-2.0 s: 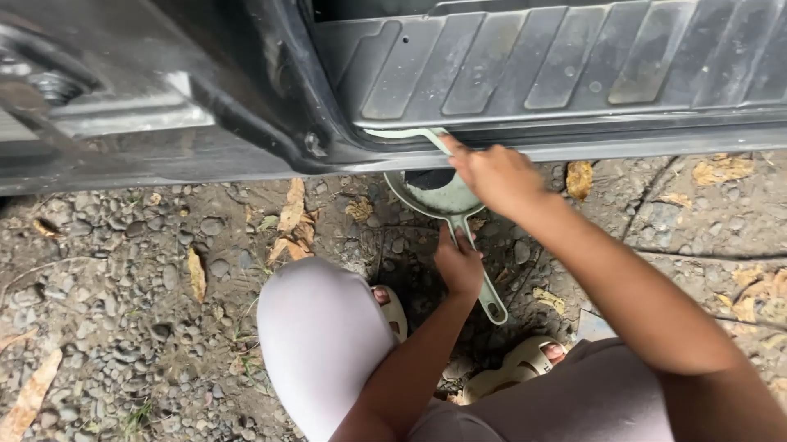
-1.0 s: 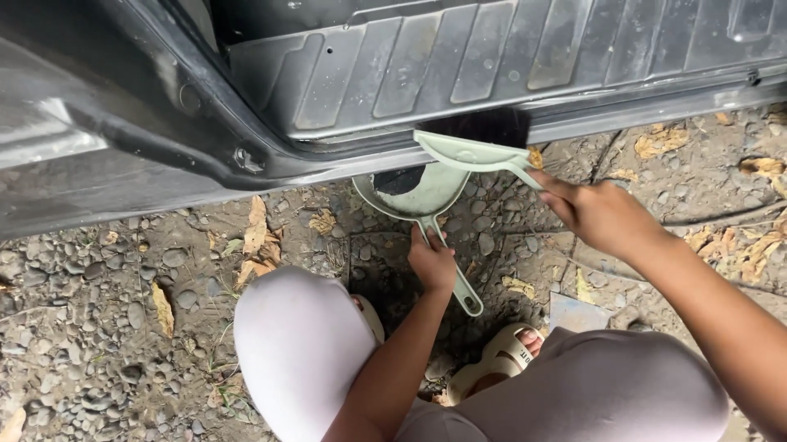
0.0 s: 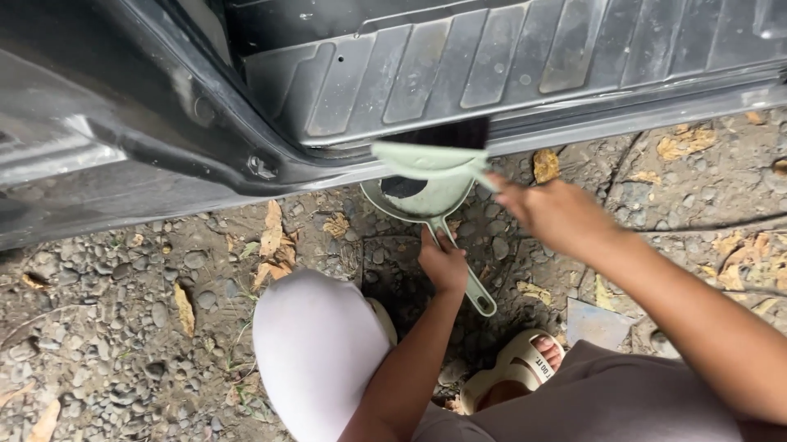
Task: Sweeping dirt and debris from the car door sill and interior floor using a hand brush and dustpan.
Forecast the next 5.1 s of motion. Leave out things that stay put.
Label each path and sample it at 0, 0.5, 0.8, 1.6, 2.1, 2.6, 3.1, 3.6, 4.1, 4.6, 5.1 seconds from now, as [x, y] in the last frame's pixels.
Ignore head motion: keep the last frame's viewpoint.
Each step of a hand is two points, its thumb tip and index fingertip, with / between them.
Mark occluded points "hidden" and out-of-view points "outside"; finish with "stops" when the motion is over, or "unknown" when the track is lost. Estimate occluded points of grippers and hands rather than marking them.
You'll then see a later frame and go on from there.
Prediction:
pale green hand brush with dark bristles: [434, 155] [544, 137] [592, 140] [536, 146] [646, 135] [546, 159] [624, 148] [488, 169] [408, 158] [361, 148] [389, 184]
pale green dustpan: [423, 196] [440, 192] [442, 194] [456, 196] [442, 198] [450, 198] [436, 195] [433, 201] [417, 200] [410, 199] [440, 204]
black cloth: [402, 187] [421, 181] [423, 182] [440, 181] [425, 185] [435, 182] [419, 185] [416, 186] [398, 190] stops
left hand: [438, 231]/[424, 225] [452, 230]/[456, 228] [457, 232]/[460, 230] [467, 237]/[471, 232] [455, 237]/[452, 230] [463, 239]/[462, 229] [450, 237]/[446, 227] [449, 239]/[446, 230] [431, 240]/[419, 231] [432, 234]/[421, 227] [445, 230]/[432, 220]
right hand: [504, 208]/[500, 197] [608, 192]/[600, 163] [660, 200]/[654, 171] [599, 203]/[588, 175] [701, 199]/[699, 175] [610, 218]/[603, 191] [699, 214]/[683, 199] [560, 219]/[552, 197] [480, 191]/[473, 176] [413, 178]/[399, 157] [467, 224]/[449, 201]

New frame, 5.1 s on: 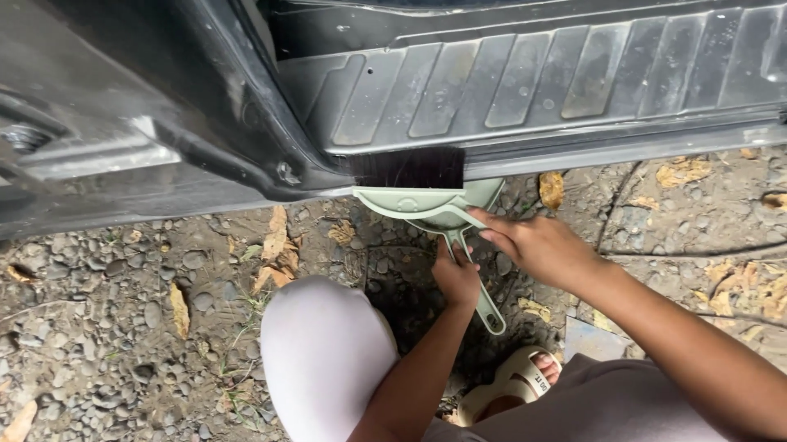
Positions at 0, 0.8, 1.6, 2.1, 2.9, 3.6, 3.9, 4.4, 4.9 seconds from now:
pale green hand brush with dark bristles: [412, 195] [422, 260] [425, 206] [358, 125] [405, 206] [483, 115] [415, 231] [454, 196] [489, 210]
pale green dustpan: [453, 217] [436, 208] [418, 223] [418, 209] [414, 219] [430, 209] [425, 214] [424, 218] [437, 219]
left hand: [457, 243]/[442, 233] [448, 250]/[446, 248] [427, 240]/[434, 237] [435, 242]/[423, 235] [434, 242]/[438, 236] [444, 244]/[438, 232] [444, 246]/[457, 249] [440, 244]/[439, 237] [456, 252]/[442, 240]
right hand: [489, 239]/[470, 216] [525, 272]/[495, 260] [553, 241]/[516, 214] [418, 167]/[403, 149] [516, 244]/[484, 217] [562, 183]/[548, 154] [533, 262]/[496, 236] [587, 239]/[544, 210] [583, 310]/[562, 263]

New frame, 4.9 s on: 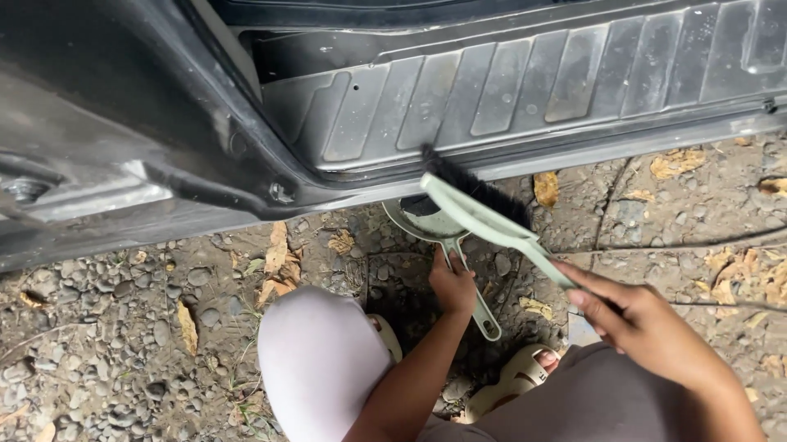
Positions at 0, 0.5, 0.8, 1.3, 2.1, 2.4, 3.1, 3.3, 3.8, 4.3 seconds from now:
pale green hand brush with dark bristles: [480, 212] [476, 221] [482, 220] [463, 246] [438, 244] [432, 232] [451, 233] [451, 236] [456, 237] [458, 236]
pale green dustpan: [433, 221] [439, 228] [440, 227] [445, 226] [454, 226] [438, 225] [453, 232] [455, 233] [465, 231] [467, 230]
black cloth: [419, 205] [420, 208] [422, 207] [428, 204] [438, 198] [431, 195] [460, 189] [464, 190] [476, 191] [476, 190]
left hand: [453, 253]/[439, 242] [460, 262]/[458, 251] [460, 264]/[452, 250] [458, 269]/[456, 255] [458, 270]/[451, 257] [446, 271]/[437, 260] [461, 279]/[453, 265] [464, 282]/[453, 268] [471, 292]/[460, 270] [478, 296]/[465, 270]
right hand: [577, 306]/[555, 261] [558, 323]/[544, 279] [553, 322]/[543, 281] [539, 325]/[525, 285] [503, 296]/[503, 282] [486, 278]/[493, 270] [467, 267]/[473, 275] [474, 277]/[478, 283] [466, 276]/[472, 282] [473, 273]/[476, 285]

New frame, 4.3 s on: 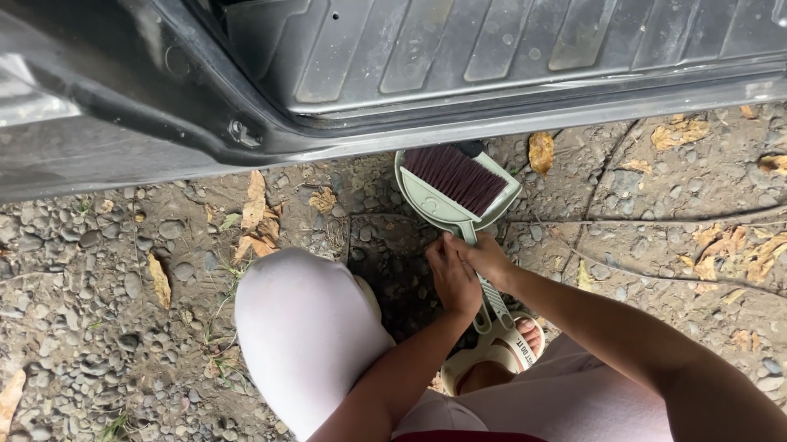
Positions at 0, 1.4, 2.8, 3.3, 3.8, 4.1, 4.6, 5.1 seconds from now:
pale green hand brush with dark bristles: [445, 196] [388, 227] [415, 231] [419, 231] [428, 235] [434, 234] [430, 236] [421, 215]
pale green dustpan: [455, 190] [384, 213] [409, 219] [414, 219] [422, 223] [427, 223] [423, 225] [402, 205]
black cloth: [467, 147] [371, 166] [371, 166] [371, 166] [371, 166] [377, 170] [368, 175] [379, 185]
left hand: [461, 258]/[449, 231] [343, 221]/[344, 233] [351, 194]/[357, 193] [357, 188]/[361, 176] [370, 172]/[353, 167] [383, 178]/[376, 169] [363, 177]/[360, 179] [415, 208]/[413, 204]
right hand: [458, 235]/[460, 247] [426, 256]/[440, 262] [454, 261]/[469, 265] [456, 259]/[471, 262] [470, 262]/[479, 265] [474, 263]/[484, 265] [470, 258]/[477, 258] [447, 241]/[458, 245]

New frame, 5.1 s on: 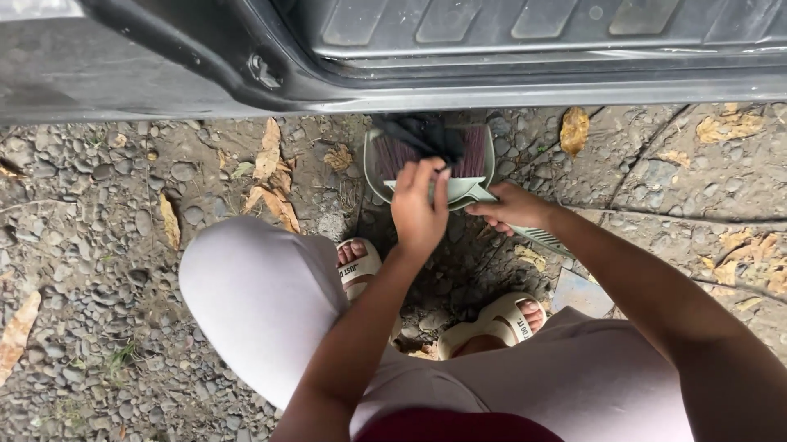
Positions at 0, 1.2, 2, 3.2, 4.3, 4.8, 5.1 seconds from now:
pale green hand brush with dark bristles: [448, 182] [426, 179] [354, 200] [347, 243] [66, 204] [1, 237] outside
pale green dustpan: [429, 168] [422, 180] [347, 190] [326, 257] [54, 209] [7, 231] outside
black cloth: [422, 136] [443, 193] [343, 237] outside outside outside outside
left hand: [445, 172]/[443, 168] [392, 173]/[389, 167] [369, 244]/[346, 241] outside [97, 334]/[112, 314] [60, 277]/[122, 274] [23, 284]/[71, 269]
right hand: [472, 211]/[482, 217] [467, 226]/[484, 235] [423, 221]/[424, 226] [458, 313]/[443, 315] [139, 297]/[154, 281] [61, 290]/[87, 298] [35, 298]/[61, 306]

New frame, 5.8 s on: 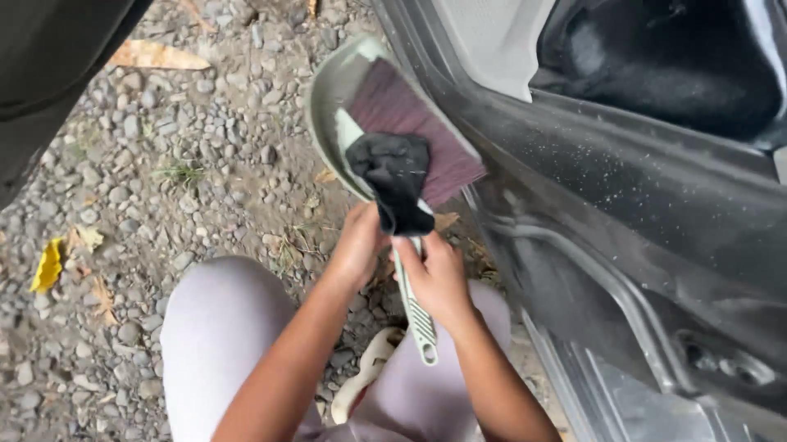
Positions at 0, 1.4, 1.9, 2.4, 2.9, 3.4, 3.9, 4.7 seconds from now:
pale green hand brush with dark bristles: [400, 150] [399, 162] [405, 153] [403, 134] [397, 139] [390, 127] [374, 75] outside
pale green dustpan: [381, 135] [376, 150] [360, 142] [367, 159] [359, 149] [387, 130] [376, 120] [370, 89]
black cloth: [392, 177] [392, 182] [385, 191] [378, 187] [373, 186] [391, 182] [367, 139] [369, 105]
left hand: [393, 200]/[399, 206] [393, 196]/[391, 183] [368, 205]/[374, 187] [363, 223]/[369, 215] [377, 214]/[374, 198] [385, 193]/[387, 176] [356, 165]/[356, 145] [353, 136]/[353, 121]
right hand: [401, 239]/[403, 242] [419, 232]/[422, 233] [425, 226]/[428, 231] [417, 209]/[426, 205] [432, 212]/[433, 196] [409, 190]/[426, 173] [385, 146]/[407, 135] [401, 6]/[422, 8]

